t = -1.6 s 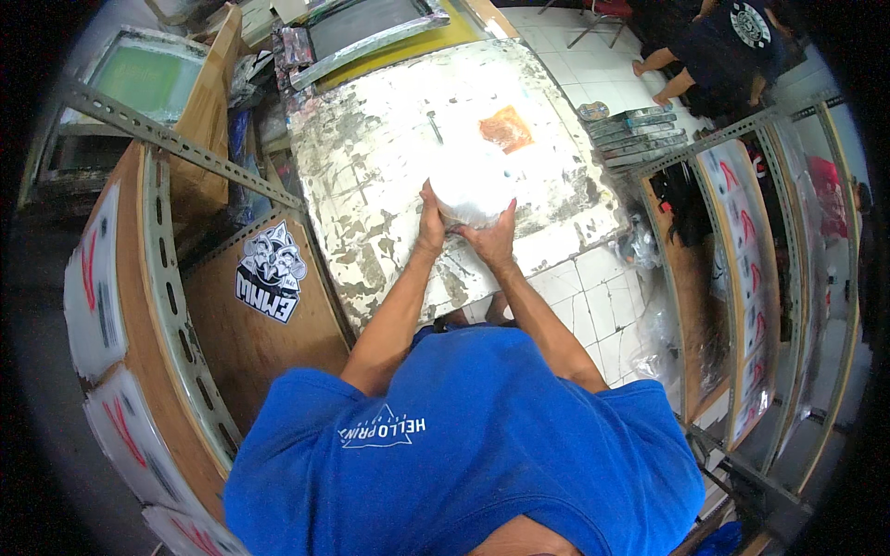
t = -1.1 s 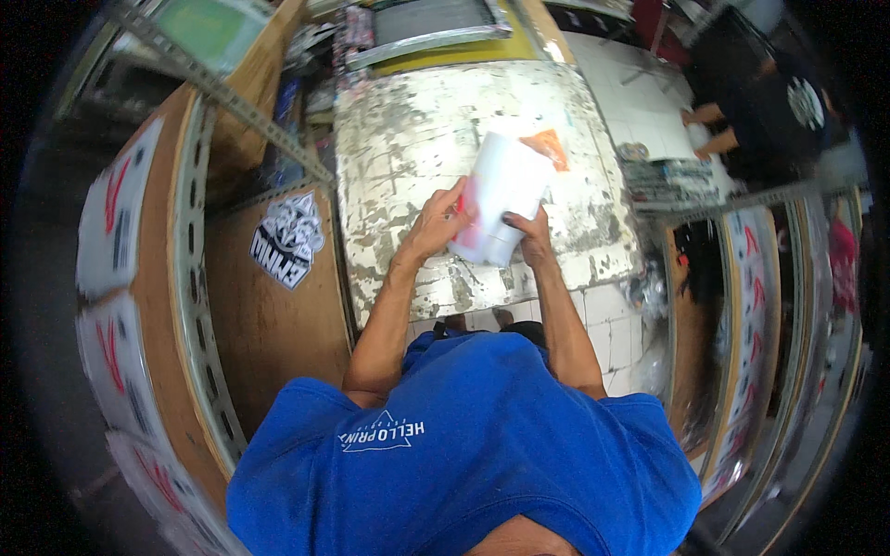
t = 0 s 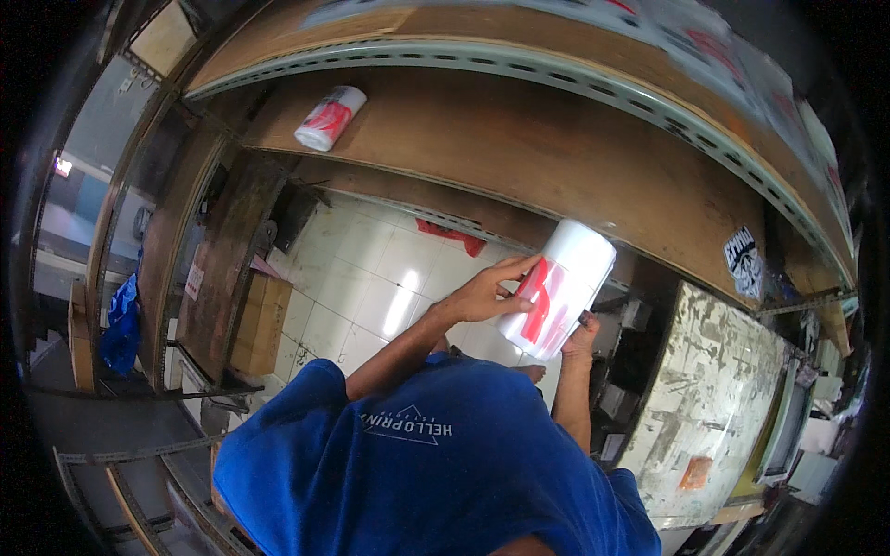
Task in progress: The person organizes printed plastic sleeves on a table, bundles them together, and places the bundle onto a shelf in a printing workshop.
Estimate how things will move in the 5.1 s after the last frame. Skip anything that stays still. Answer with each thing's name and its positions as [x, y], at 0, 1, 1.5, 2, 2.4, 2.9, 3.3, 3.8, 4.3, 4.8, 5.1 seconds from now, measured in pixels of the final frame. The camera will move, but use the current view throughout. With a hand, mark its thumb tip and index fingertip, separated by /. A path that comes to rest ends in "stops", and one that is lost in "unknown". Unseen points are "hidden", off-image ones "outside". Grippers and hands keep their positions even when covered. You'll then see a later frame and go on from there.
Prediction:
rolled bundle of printed plastic sleeves: [559, 288] [381, 146] [375, 140] [321, 116] stops
stack of clear sleeves with red logo: hidden outside outside outside outside [488, 0] [508, 8] outside [298, 117] [336, 228] [369, 239]
left hand: [531, 310]/[540, 255] [355, 179]/[349, 147] [353, 161]/[355, 139] [250, 121]/[256, 98] [246, 54]/[243, 40] [255, 57]/[252, 38] [253, 56]/[249, 40] [232, 72]/[230, 57] [309, 77]/[342, 81] [374, 177]/[388, 199] [400, 203]/[410, 230]
right hand: [586, 318]/[569, 294] [408, 145]/[403, 145] [389, 126]/[407, 131] [340, 142]/[371, 130] [296, 28]/outside outside outside outside [200, 87]/[197, 49] [253, 188]/[251, 181] [287, 199]/[289, 195]

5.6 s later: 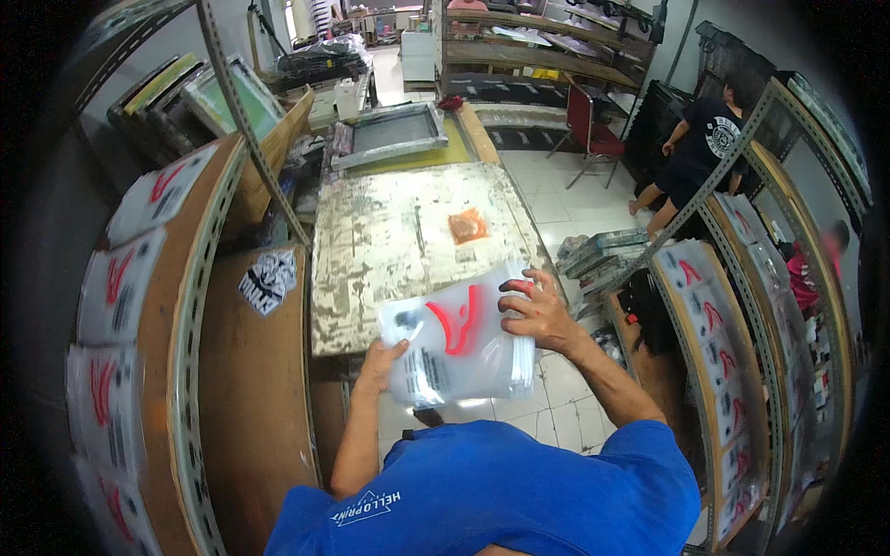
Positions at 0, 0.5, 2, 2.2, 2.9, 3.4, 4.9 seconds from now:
stack of clear sleeves with red logo: [456, 338] [442, 315] [417, 306] [425, 301] [423, 297] [424, 294] [452, 278]
left hand: [407, 342]/[410, 337] [400, 300]/[400, 298] [390, 289]/[387, 284] [410, 274]/[408, 269] [425, 260]/[422, 255] [428, 256]/[425, 252] [410, 270]/[408, 274]
right hand: [509, 325]/[512, 324] [494, 302]/[482, 293] [455, 260]/[484, 250] [458, 274]/[484, 265] [458, 279]/[464, 275] [464, 272]/[470, 263] [485, 253]/[499, 245]

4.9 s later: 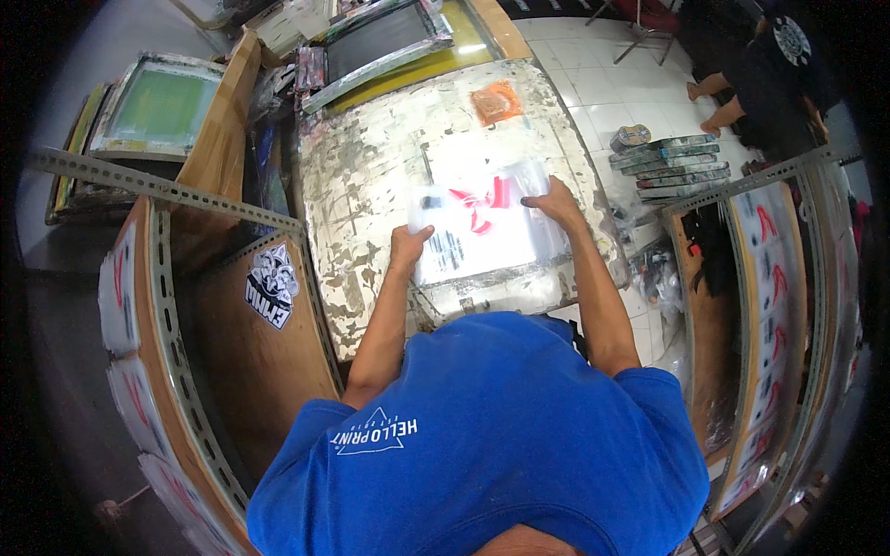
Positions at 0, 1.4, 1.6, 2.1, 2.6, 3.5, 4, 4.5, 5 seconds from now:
stack of clear sleeves with red logo: [484, 220] [483, 196] [485, 193] [484, 197] stops
left hand: [430, 228]/[428, 230] [448, 259]/[439, 231] [445, 251]/[438, 231] [454, 256]/[439, 222] [489, 250]/[484, 223] [477, 251]/[452, 235] [354, 514]/[331, 528] outside outside
right hand: [524, 200]/[541, 182] [471, 220]/[470, 180] [472, 244]/[462, 207] [493, 199]/[490, 173] [469, 175]/[469, 157] [478, 214]/[477, 192] [285, 381]/[251, 374] outside outside

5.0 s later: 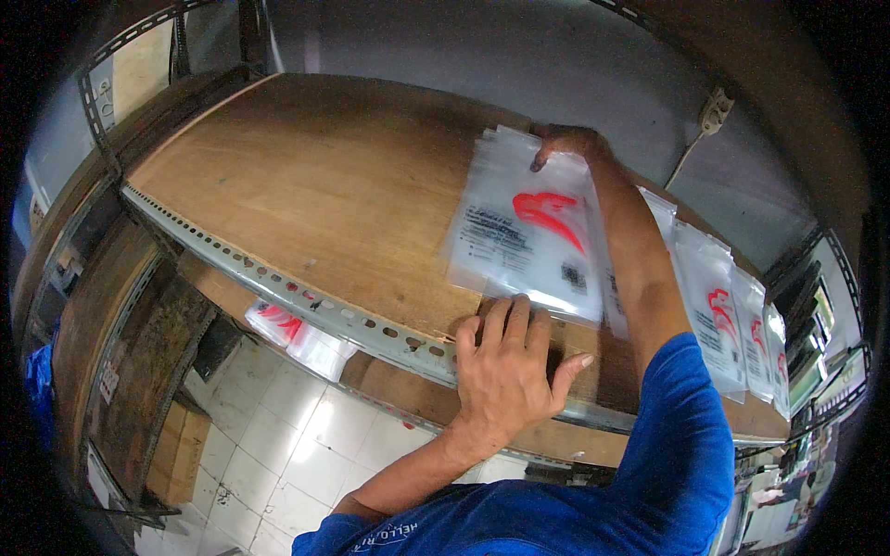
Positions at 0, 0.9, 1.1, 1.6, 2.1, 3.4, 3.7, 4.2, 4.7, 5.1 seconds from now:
stack of clear sleeves with red logo: [531, 225] [684, 219] [684, 439] [649, 550] [607, 544] [636, 555] outside outside outside outside
left hand: [582, 358]/[543, 315] [514, 388]/[569, 341] [408, 380]/[527, 357] [618, 486]/[618, 486] [615, 507]/[614, 504] [644, 524]/[648, 518] [644, 521]/[644, 519] [645, 524]/[644, 520] [651, 543]/[651, 539] [645, 544]/[645, 539]
right hand: [542, 173]/[541, 137] [710, 200]/[716, 158] [759, 448]/[770, 448] outside outside outside outside outside outside outside

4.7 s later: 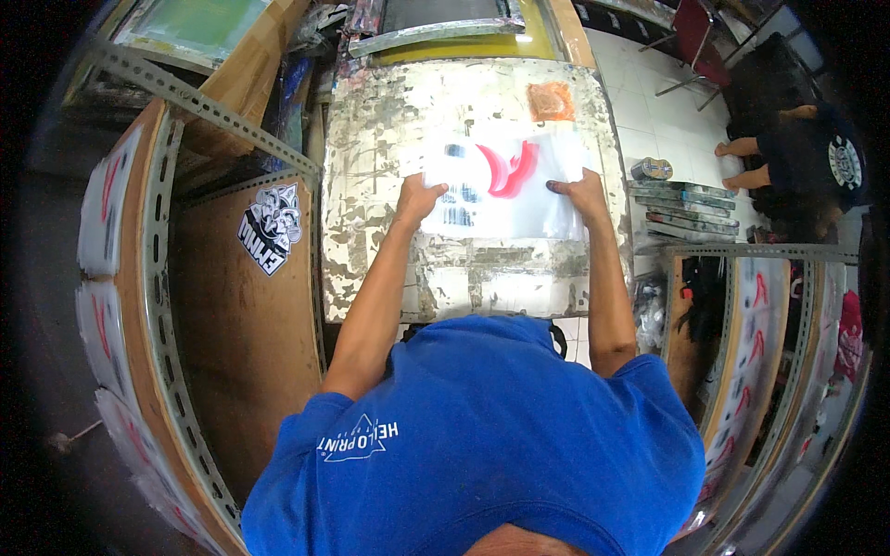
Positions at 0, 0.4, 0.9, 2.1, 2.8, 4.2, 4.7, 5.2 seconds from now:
stack of clear sleeves with red logo: [175, 512] [175, 512] [175, 512] [175, 512] [175, 512] [175, 512] [175, 512] [186, 458]
left hand: [445, 187]/[442, 181] [448, 196]/[442, 190] [459, 220]/[454, 186] [486, 246]/[488, 207] [490, 246]/[492, 213] [320, 439]/[291, 441] outside [249, 546]/[240, 551]
right hand: [549, 186]/[557, 176] [548, 191]/[560, 179] [553, 191]/[565, 180] [505, 156]/[509, 143] [506, 223]/[493, 187] [387, 217]/[366, 184] [166, 510]/[140, 518] [167, 484]/[152, 476]

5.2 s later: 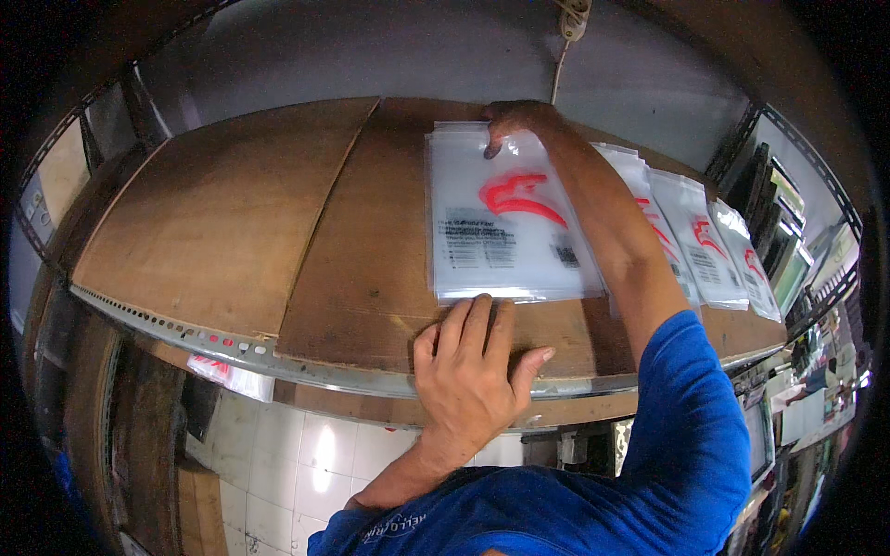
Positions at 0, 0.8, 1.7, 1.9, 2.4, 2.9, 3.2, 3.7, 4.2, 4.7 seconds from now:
stack of clear sleeves with red logo: [508, 211] [504, 159] [659, 498] [655, 501] [636, 502] [618, 475] [641, 476] [640, 497] [630, 492] [630, 490]
left hand: [541, 349]/[506, 307] [442, 369]/[461, 320] [655, 433]/[655, 456] [648, 468]/[643, 471] [647, 459]/[649, 459] [636, 442]/[639, 442] [646, 437]/[647, 435] [642, 458]/[645, 451] [636, 457]/[630, 447] [629, 458]/[629, 453]
right hand: [488, 159]/[479, 128] [490, 66]/[472, 30] [710, 538]/[723, 526] [698, 537]/[706, 533] [665, 549]/[673, 553] [636, 531]/[627, 516] [637, 518]/[645, 517] [633, 529]/[646, 536] [624, 532]/[638, 541] [618, 527]/[633, 536]

